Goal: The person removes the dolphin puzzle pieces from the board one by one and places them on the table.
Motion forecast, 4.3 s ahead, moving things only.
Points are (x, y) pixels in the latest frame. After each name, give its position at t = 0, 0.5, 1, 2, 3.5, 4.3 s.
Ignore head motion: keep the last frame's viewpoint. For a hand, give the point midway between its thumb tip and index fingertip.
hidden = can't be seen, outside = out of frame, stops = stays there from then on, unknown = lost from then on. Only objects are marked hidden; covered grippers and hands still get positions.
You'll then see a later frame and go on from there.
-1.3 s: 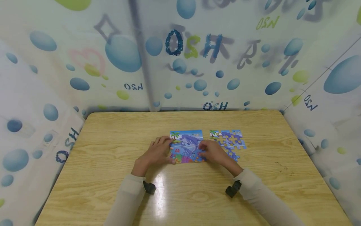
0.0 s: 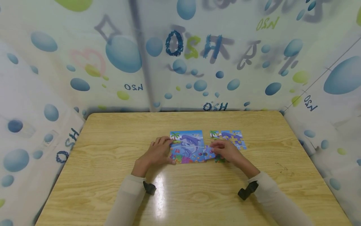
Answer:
blue jigsaw puzzle piece: (209, 153) (221, 152) (234, 152) (247, 156) stops
right hand: (208, 148) (221, 148) (233, 148) (246, 152) stops

